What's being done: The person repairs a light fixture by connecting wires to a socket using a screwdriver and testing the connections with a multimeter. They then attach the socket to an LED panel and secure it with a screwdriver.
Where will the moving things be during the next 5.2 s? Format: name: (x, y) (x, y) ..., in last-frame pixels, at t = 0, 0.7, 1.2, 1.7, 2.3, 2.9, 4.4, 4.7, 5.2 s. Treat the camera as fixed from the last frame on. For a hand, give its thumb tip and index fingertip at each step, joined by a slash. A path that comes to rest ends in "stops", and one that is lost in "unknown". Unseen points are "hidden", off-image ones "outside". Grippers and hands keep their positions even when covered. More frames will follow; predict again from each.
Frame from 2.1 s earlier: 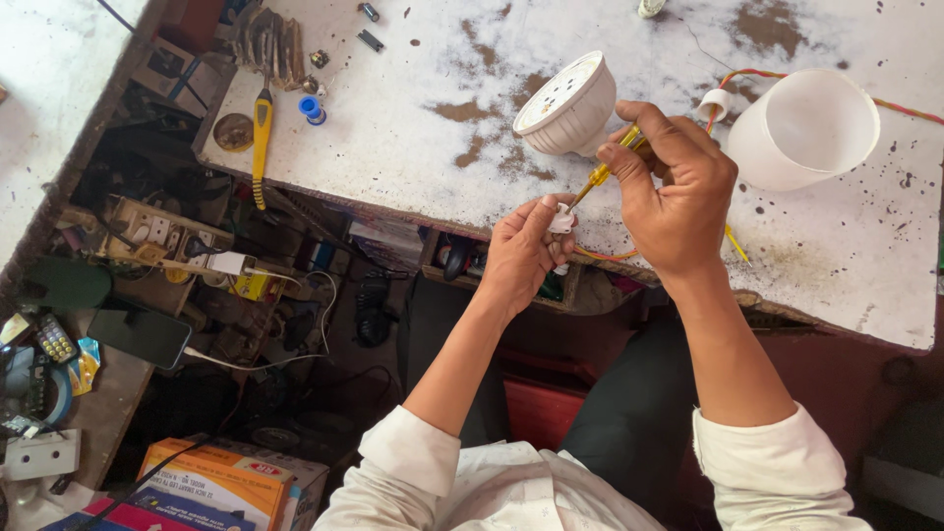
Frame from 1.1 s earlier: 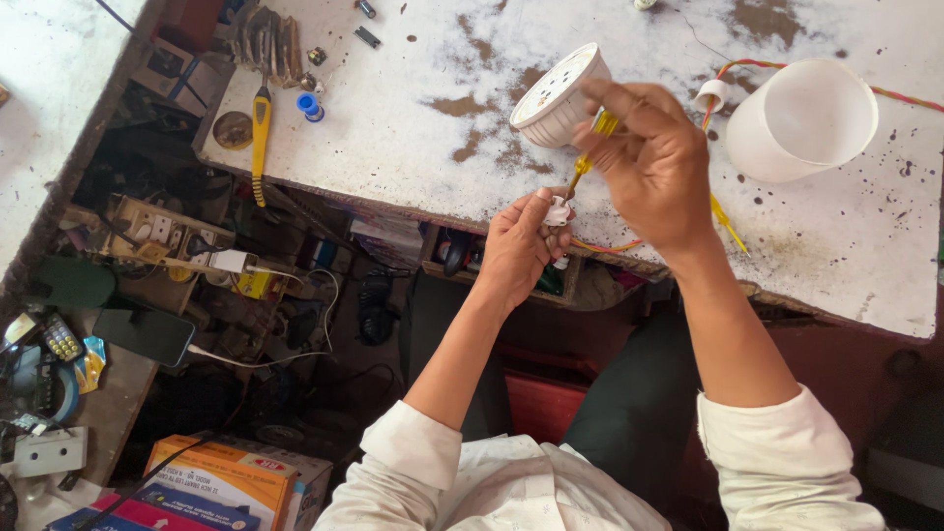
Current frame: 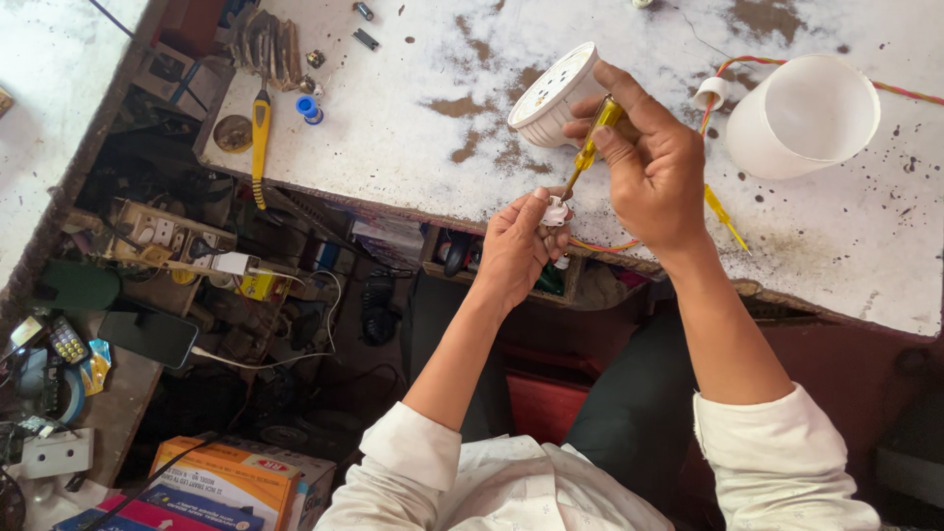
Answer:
large yellow tester screwdriver: (592, 146) (631, 206) (611, 253) (627, 231) (611, 224) (606, 221) (653, 223) (670, 188) (611, 198)
white bulb socket with brass end: (555, 212) (540, 208) (523, 204) (550, 212) (556, 198) stops
red and yellow twisted wire: (729, 63) (729, 63) (730, 65) (732, 46) (737, 48) (738, 50) (717, 51) (713, 52) (709, 54)
left hand: (539, 191)/(565, 194) (519, 192)/(548, 188) (504, 188)/(533, 181) (532, 196)/(560, 188) (543, 191)/(563, 164) (549, 195)/(561, 171) (556, 198)/(557, 167) stops
right hand: (594, 129)/(596, 74) (610, 200)/(596, 185) (576, 247)/(580, 239) (597, 219)/(597, 209) (576, 206)/(581, 203) (574, 205)/(581, 207) (642, 201)/(648, 161) (637, 190)/(653, 164) (626, 197)/(638, 188)

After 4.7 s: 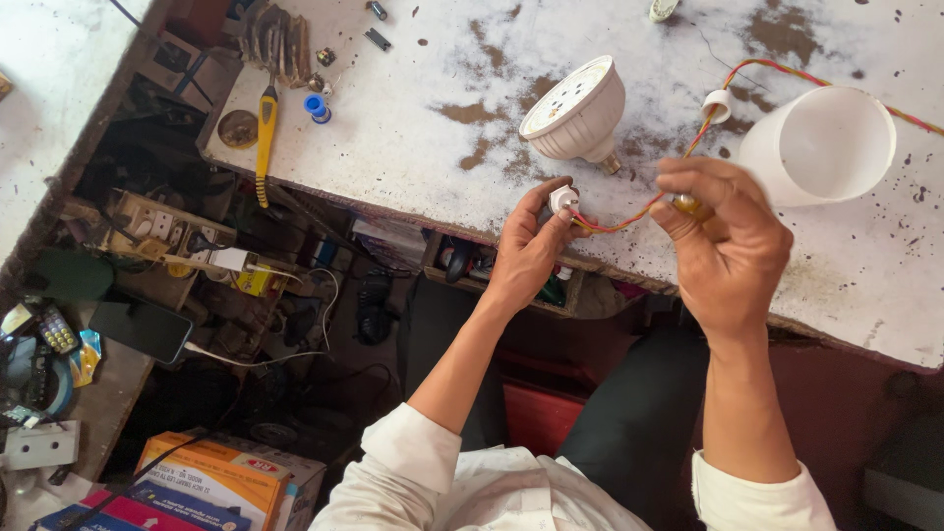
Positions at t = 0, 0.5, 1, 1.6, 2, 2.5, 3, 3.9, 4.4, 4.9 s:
large yellow tester screwdriver: (687, 207) (627, 214) (622, 211) (623, 209) (612, 201) (599, 199) (607, 196) (610, 200) (609, 195) (611, 244)
right hand: (654, 206)/(672, 182) (643, 214)/(656, 205) (637, 207)/(643, 199) (597, 206)/(626, 170) (604, 201)/(634, 166) (616, 189)/(635, 178) (599, 206)/(631, 190) (599, 203)/(630, 199) (607, 197)/(630, 174) (585, 224)/(586, 210)

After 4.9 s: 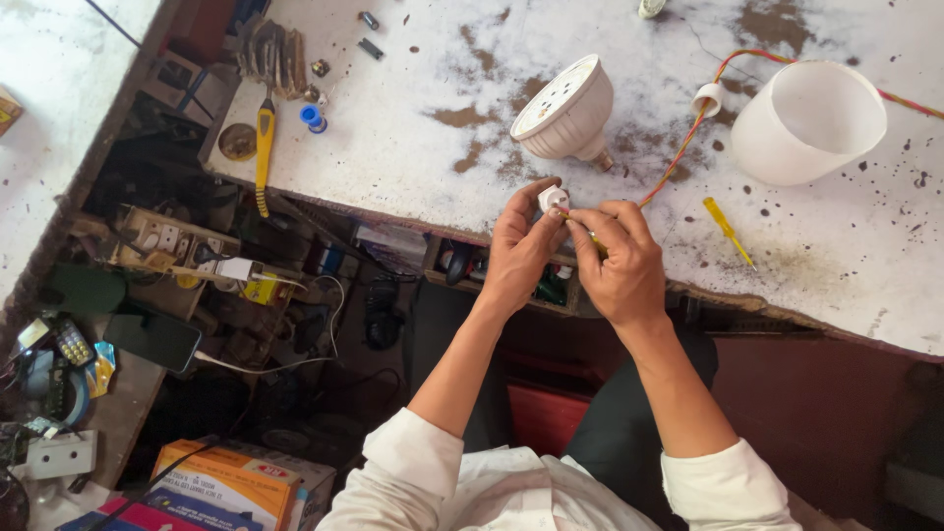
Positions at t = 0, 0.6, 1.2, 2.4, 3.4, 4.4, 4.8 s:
large yellow tester screwdriver: (599, 245) (603, 231) (601, 229) (619, 225) (601, 212) (599, 206) (592, 197)
red and yellow twisted wire: (726, 62) (733, 68) (735, 69) (725, 67) (711, 76) stops
right hand: (573, 226)/(573, 212) (581, 212)/(579, 199) (579, 213)/(578, 200) (608, 223)/(592, 189) (612, 209)/(625, 205) (584, 208)/(607, 187) (598, 200)/(616, 157)

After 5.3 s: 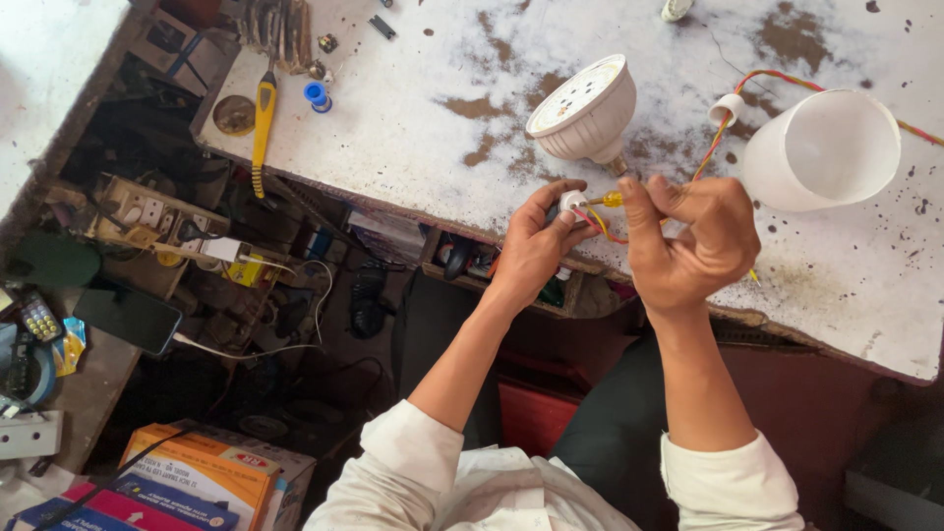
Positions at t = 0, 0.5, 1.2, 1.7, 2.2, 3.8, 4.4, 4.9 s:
large yellow tester screwdriver: (617, 198) (617, 186) (637, 180) (721, 258) (791, 243) (817, 261) stops
white bulb socket with brass end: (572, 205) (572, 204) (572, 205) (563, 208) (556, 222) (609, 203) (763, 312) (684, 324)
white plastic socket cap: (726, 111) (726, 111) (726, 111) (726, 111) (726, 111) outside (777, 378) (720, 348)
red and yellow twisted wire: (745, 78) (749, 77) (750, 79) (770, 71) (779, 76) (916, 229) (779, 361) (742, 374)
left hand: (574, 211)/(585, 185) (575, 211)/(585, 185) (572, 212)/(583, 185) (568, 221)/(567, 187) (563, 232)/(565, 196) (610, 219)/(616, 172) (764, 352)/(801, 284) (681, 352)/(719, 300)
right hand: (627, 181)/(653, 191) (633, 165)/(653, 173) (654, 171)/(682, 155) (698, 250)/(714, 219) (784, 242)/(800, 224) outside (746, 394)/(764, 347) (686, 360)/(718, 321)

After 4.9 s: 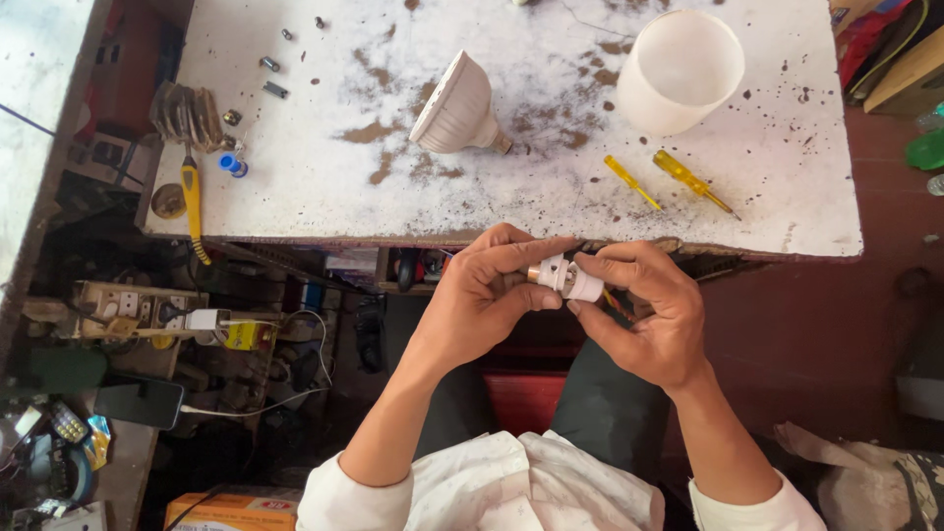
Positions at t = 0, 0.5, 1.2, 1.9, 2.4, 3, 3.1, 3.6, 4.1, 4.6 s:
white bulb socket with brass end: (550, 273) (538, 275) (534, 279) (532, 283) stops
white plastic socket cap: (584, 285) (571, 283) (559, 285) (559, 289) (549, 298) (554, 293) (554, 295) (551, 300) (550, 302) (556, 293)
red and yellow twisted wire: (617, 304) (600, 301) (595, 302) (590, 303) hidden hidden hidden hidden hidden hidden
left hand: (558, 299)/(571, 242) (550, 298)/(555, 246) (545, 299)/(550, 262) (540, 306)/(545, 263) (538, 312)/(544, 275) (525, 303)/(542, 263) (524, 301)/(541, 265) (530, 303)/(532, 283) (532, 306)/(536, 284) (531, 300)/(534, 275)
right hand: (578, 306)/(584, 262) (565, 302)/(576, 256) (559, 300)/(559, 276) (556, 304)/(560, 268) (551, 310)/(549, 283) (560, 299)/(554, 270) (556, 297)/(543, 283) (544, 320)/(543, 278) (548, 315)/(542, 280) (548, 295)/(553, 282)

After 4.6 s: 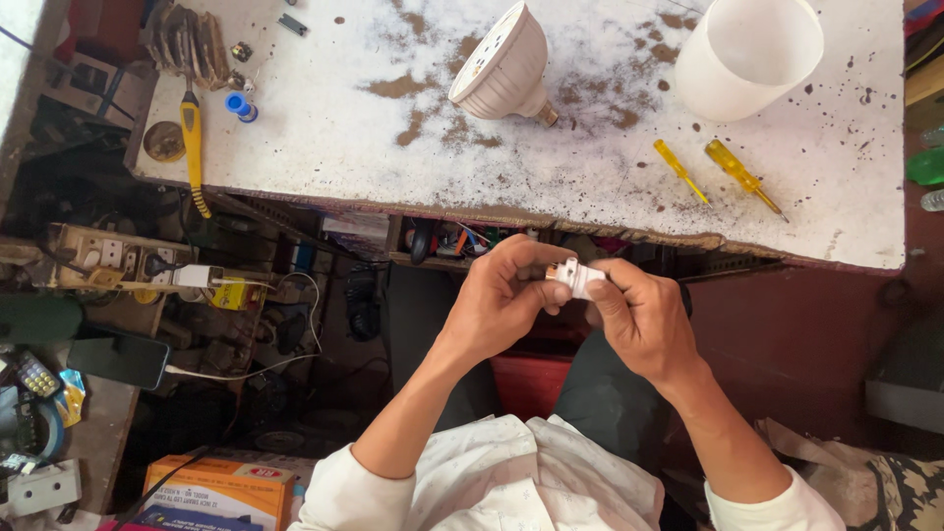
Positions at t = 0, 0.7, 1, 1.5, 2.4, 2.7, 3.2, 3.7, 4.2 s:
white bulb socket with brass end: (563, 274) (560, 276) (565, 283) (563, 283) (553, 266) (557, 269) (588, 276) (399, 220) (426, 286)
white plastic socket cap: (590, 282) (587, 282) (587, 286) (588, 295) (581, 277) (580, 274) (570, 279) (422, 250) (431, 301)
red and yellow twisted wire: hidden (610, 288) (687, 326) (679, 331) (663, 341) (658, 343) (663, 341) (584, 319) (516, 391)
left hand: (566, 287)/(571, 261) (565, 289)/(565, 268) (567, 298)/(568, 276) (564, 292)/(570, 271) (569, 287)/(571, 255) (570, 298)/(572, 255) (586, 303)/(597, 257) (359, 250)/(409, 212) (430, 280)/(439, 279)
right hand: (587, 283)/(589, 270) (582, 293)/(590, 266) (584, 281)/(590, 274) (568, 308)/(583, 273) (582, 283)/(573, 263) (595, 289)/(567, 264) (596, 288)/(580, 245) (618, 300)/(557, 307) (576, 300)/(555, 299)

